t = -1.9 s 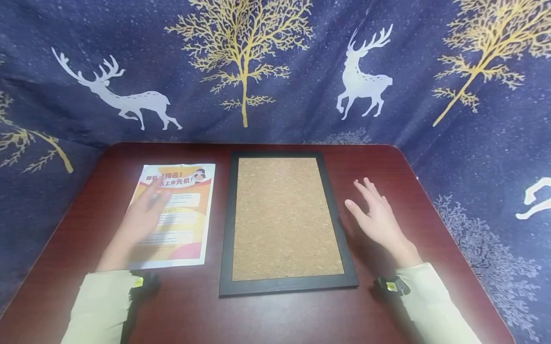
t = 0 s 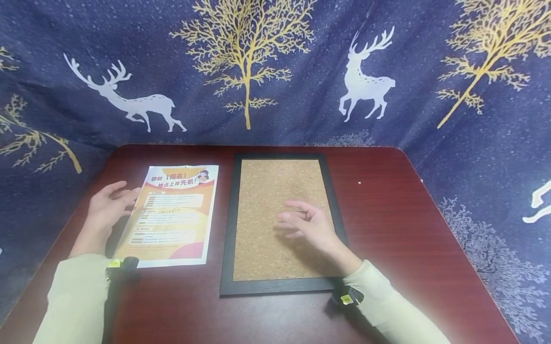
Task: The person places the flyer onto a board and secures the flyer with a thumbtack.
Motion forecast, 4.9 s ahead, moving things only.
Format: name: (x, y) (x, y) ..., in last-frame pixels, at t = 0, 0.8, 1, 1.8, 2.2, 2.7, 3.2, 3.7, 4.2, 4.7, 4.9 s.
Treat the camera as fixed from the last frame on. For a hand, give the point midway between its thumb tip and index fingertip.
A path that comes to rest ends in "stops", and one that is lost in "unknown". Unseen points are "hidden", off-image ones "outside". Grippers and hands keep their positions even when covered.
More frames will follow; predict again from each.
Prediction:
left hand: (127, 186) (136, 185) (136, 184) (136, 184) (138, 183) (144, 184) (145, 185) (147, 187) (147, 187) (149, 189) (146, 185)
right hand: (282, 210) (265, 219) (261, 221) (238, 230) (233, 231) (227, 232) (222, 235) stops

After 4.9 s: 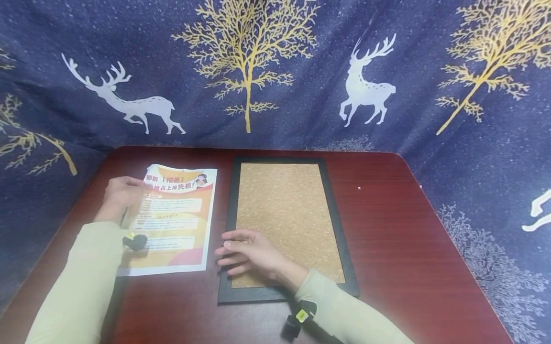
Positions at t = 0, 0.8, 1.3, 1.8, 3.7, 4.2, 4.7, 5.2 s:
orange and white printed flyer: (172, 218) (167, 220) (164, 221) (163, 217) (170, 210) (174, 211) (179, 213) (188, 215)
right hand: (220, 243) (221, 244) (223, 243) (225, 240) (209, 232) (211, 230) (216, 231) (227, 231)

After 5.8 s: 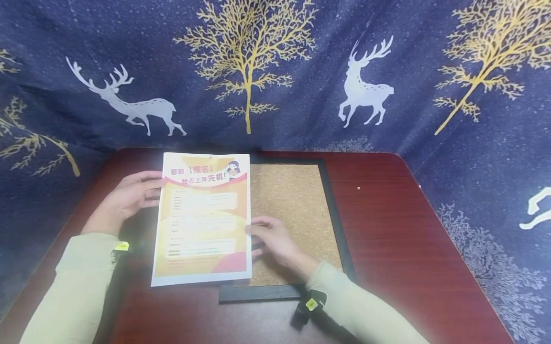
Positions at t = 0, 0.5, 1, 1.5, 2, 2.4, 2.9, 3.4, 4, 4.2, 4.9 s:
orange and white printed flyer: (205, 217) (212, 218) (221, 219) (231, 219) (239, 220) (246, 220) (253, 220) (262, 219) (273, 218) (276, 218) (284, 219)
left hand: (166, 180) (174, 181) (183, 181) (193, 183) (201, 184) (208, 184) (215, 185) (223, 184) (235, 184) (238, 184) (246, 184)
right hand: (243, 229) (251, 229) (260, 230) (269, 230) (278, 231) (283, 230) (291, 230) (300, 230) (312, 229) (315, 229) (322, 227)

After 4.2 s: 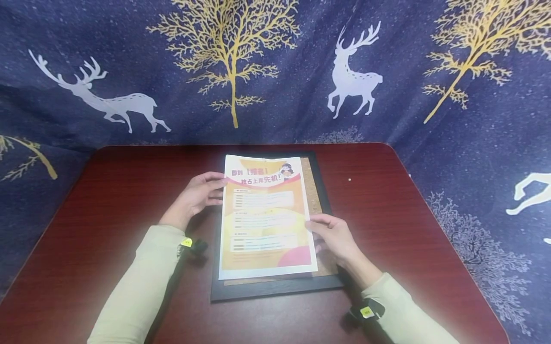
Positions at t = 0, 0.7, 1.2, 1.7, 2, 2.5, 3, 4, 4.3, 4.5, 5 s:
orange and white printed flyer: (266, 214) (274, 214) stops
left hand: (225, 180) (234, 180) (236, 180) (236, 180) (236, 180) (236, 179) (235, 179) (234, 178) (233, 180) (233, 181) (232, 185)
right hand: (305, 224) (313, 221) (315, 220) (314, 220) (315, 219) (315, 219) (317, 218) (317, 217) (319, 219) (321, 221) (330, 225)

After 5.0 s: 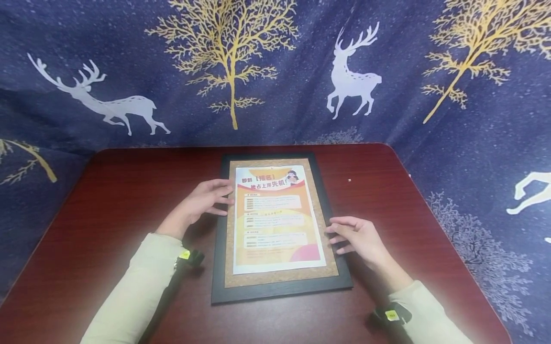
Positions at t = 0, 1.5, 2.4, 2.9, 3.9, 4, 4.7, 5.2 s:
small thumbtack: (350, 180) (350, 180) (350, 180) (350, 180) (346, 182) (346, 182) (344, 183) (331, 180)
left hand: (231, 187) (246, 219) (252, 225) stops
right hand: (330, 226) (354, 188) (350, 180) (348, 179) (348, 180) (348, 180) (347, 184) (333, 183)

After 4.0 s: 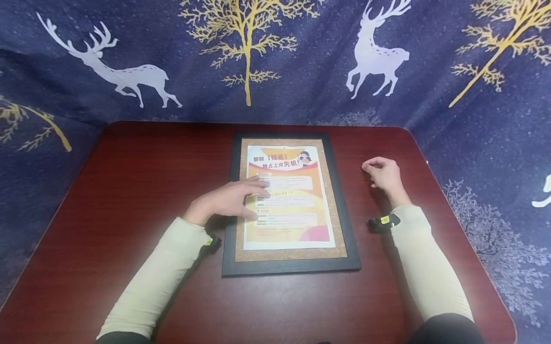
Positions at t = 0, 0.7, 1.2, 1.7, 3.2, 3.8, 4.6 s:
small thumbtack: (363, 167) (362, 168) (349, 165) (336, 164) (313, 158) (305, 153) (293, 150)
right hand: (364, 166) (363, 170) (349, 168) (336, 167) (312, 160) (304, 157) (293, 153)

